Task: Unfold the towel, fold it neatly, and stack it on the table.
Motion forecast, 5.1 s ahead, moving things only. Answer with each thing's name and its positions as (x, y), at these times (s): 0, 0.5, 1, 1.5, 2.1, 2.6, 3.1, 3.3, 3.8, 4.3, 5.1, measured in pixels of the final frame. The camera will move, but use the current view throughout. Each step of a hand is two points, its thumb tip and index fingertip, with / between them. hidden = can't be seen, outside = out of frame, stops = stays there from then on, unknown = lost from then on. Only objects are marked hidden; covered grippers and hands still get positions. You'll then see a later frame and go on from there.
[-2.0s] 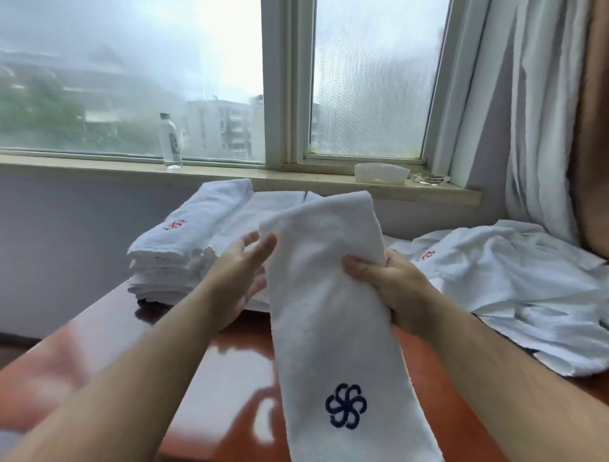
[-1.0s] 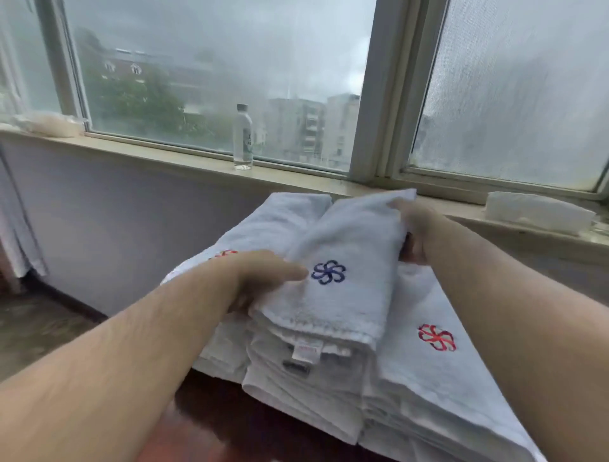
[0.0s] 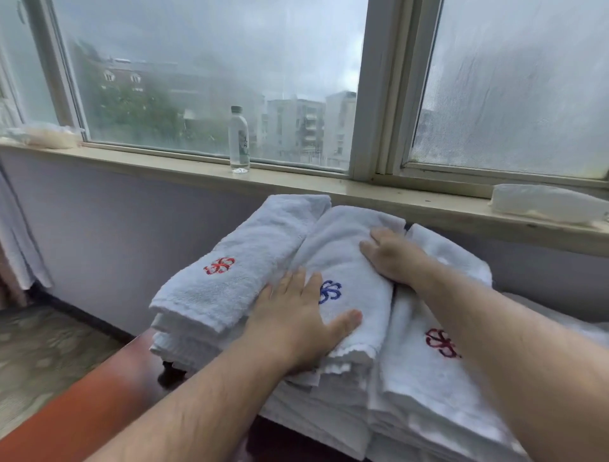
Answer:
white towel with blue flower logo: (341, 276) (328, 251) stops
left hand: (354, 308)/(316, 266) outside/(585, 378) outside outside outside outside outside outside outside unknown
right hand: (364, 240)/(370, 244) outside outside outside outside outside outside outside outside unknown

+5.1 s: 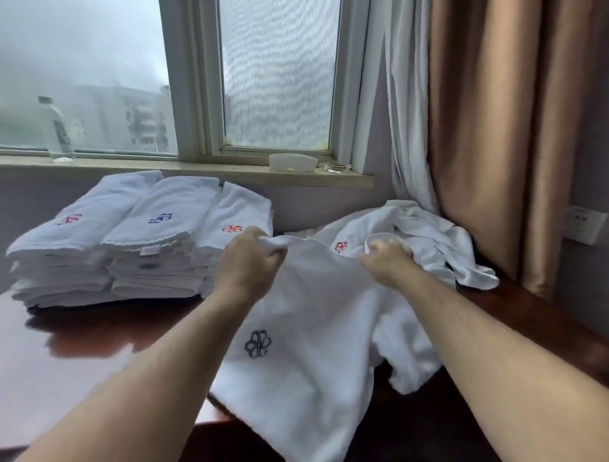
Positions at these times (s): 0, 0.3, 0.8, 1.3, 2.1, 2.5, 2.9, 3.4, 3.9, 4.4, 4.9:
white towel with blue flower logo: (324, 324) (344, 334) (338, 334) (336, 329) (330, 341) (336, 346) (327, 354) (303, 351) (302, 345) (302, 344) (310, 346)
left hand: (278, 241)/(267, 250) (288, 259)/(281, 248) (222, 330)/(196, 359) (253, 317)/(258, 317) (247, 345)/(246, 315) (256, 335)/(236, 319) (289, 325)/(293, 308) (349, 323)/(341, 305) (321, 315)/(318, 296) (352, 317)/(333, 321) (382, 325)/(381, 319)
right hand: (360, 256)/(361, 258) (319, 317)/(319, 316) (260, 331)/(263, 313) (296, 315)/(283, 308) (274, 322)/(274, 306) (280, 321)/(280, 316) (331, 306)/(337, 314) (414, 311)/(441, 306) (421, 304)/(419, 291) (396, 350)/(401, 345) (415, 317)/(449, 332)

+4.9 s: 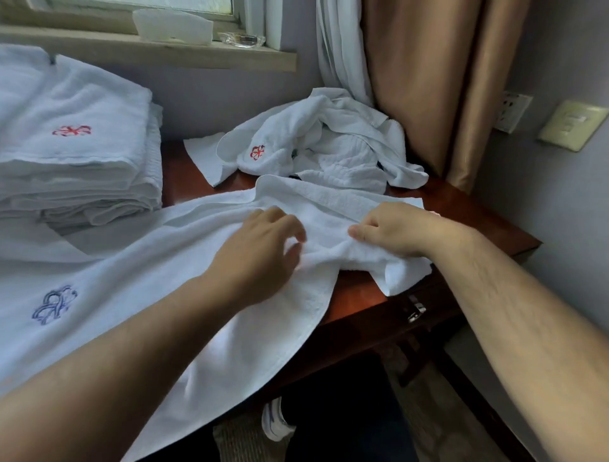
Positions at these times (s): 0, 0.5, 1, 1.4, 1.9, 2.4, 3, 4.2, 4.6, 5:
white towel with blue flower logo: (219, 281) (218, 274) (215, 270) (223, 265) (238, 275) (240, 277) (277, 280) (292, 257) (294, 293) (296, 300)
left hand: (306, 244)/(305, 235) (308, 236)/(299, 257) (294, 221)/(292, 249) (309, 225)/(303, 251) (334, 275)/(328, 244) (312, 234)/(305, 232) (318, 235)/(319, 215) (291, 166)/(290, 168) (340, 233)/(339, 233) (344, 244)/(344, 244)
right hand: (346, 227)/(381, 239) (412, 232)/(420, 228) (358, 226)/(382, 187) (436, 191)/(417, 192) (354, 224)/(362, 245) (362, 196)/(361, 199) (371, 202)/(403, 189) (446, 138)/(439, 134) (445, 200)/(450, 203) (457, 221)/(504, 197)

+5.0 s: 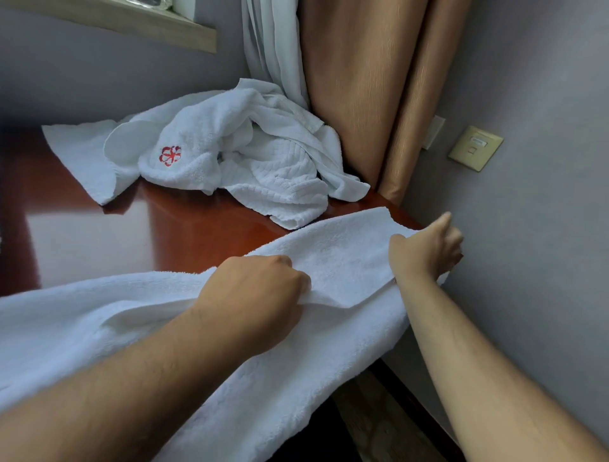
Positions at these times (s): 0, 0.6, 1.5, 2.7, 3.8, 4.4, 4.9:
white towel with blue flower logo: (238, 352) (236, 343) (234, 358) (217, 374) (216, 370) (187, 395) (206, 370)
left hand: (303, 286)/(300, 282) (295, 284)/(302, 266) outside outside outside outside outside
right hand: (402, 241)/(441, 218) (324, 224)/(344, 213) outside outside outside outside outside/(58, 295)

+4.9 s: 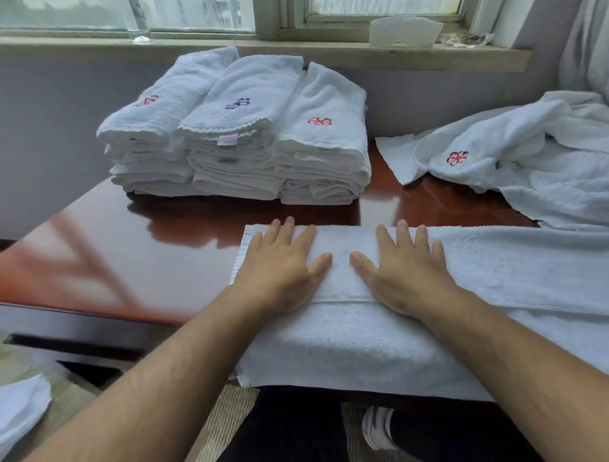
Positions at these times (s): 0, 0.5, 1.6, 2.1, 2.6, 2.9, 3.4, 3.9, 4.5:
white towel with blue flower logo: (457, 305) (431, 294) (435, 312) (451, 318) (456, 301) (428, 262) (409, 252) (420, 262) (415, 257)
left hand: (326, 250)/(312, 222) (292, 235)/(283, 207) (213, 363)/(236, 343) (219, 361)/(215, 362) (220, 263)/(223, 265) (242, 206)/(243, 199) (307, 217)/(307, 211) (406, 239)/(389, 240) (400, 215)/(384, 215)
right hand: (354, 252)/(380, 225) (327, 235)/(345, 215) (330, 350)/(297, 320) (337, 361)/(335, 362) (309, 319)/(339, 327) (319, 231)/(342, 240) (323, 234)/(343, 229) (470, 260)/(485, 270) (450, 227)/(482, 234)

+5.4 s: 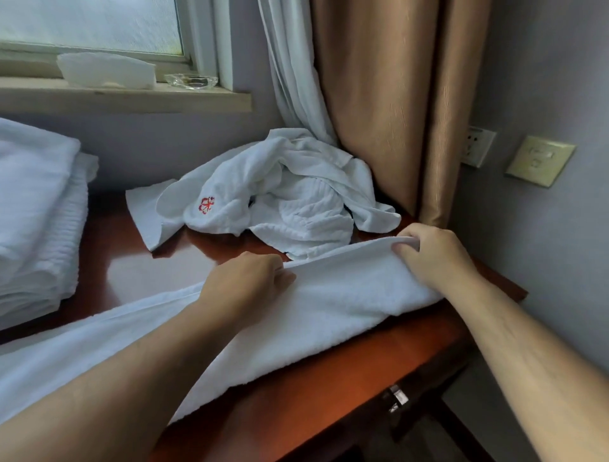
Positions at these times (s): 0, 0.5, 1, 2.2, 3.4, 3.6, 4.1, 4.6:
white towel with blue flower logo: (228, 329) (226, 331) (215, 331) (99, 389) outside outside outside outside
left hand: (289, 265)/(264, 281) (285, 266)/(266, 277) (250, 275)/(232, 277) (93, 346)/(110, 326) outside outside outside outside
right hand: (395, 242)/(396, 247) (390, 238)/(401, 249) (330, 266)/(346, 245) (317, 228)/(321, 241) outside outside outside/(31, 325) (117, 324)/(166, 310)

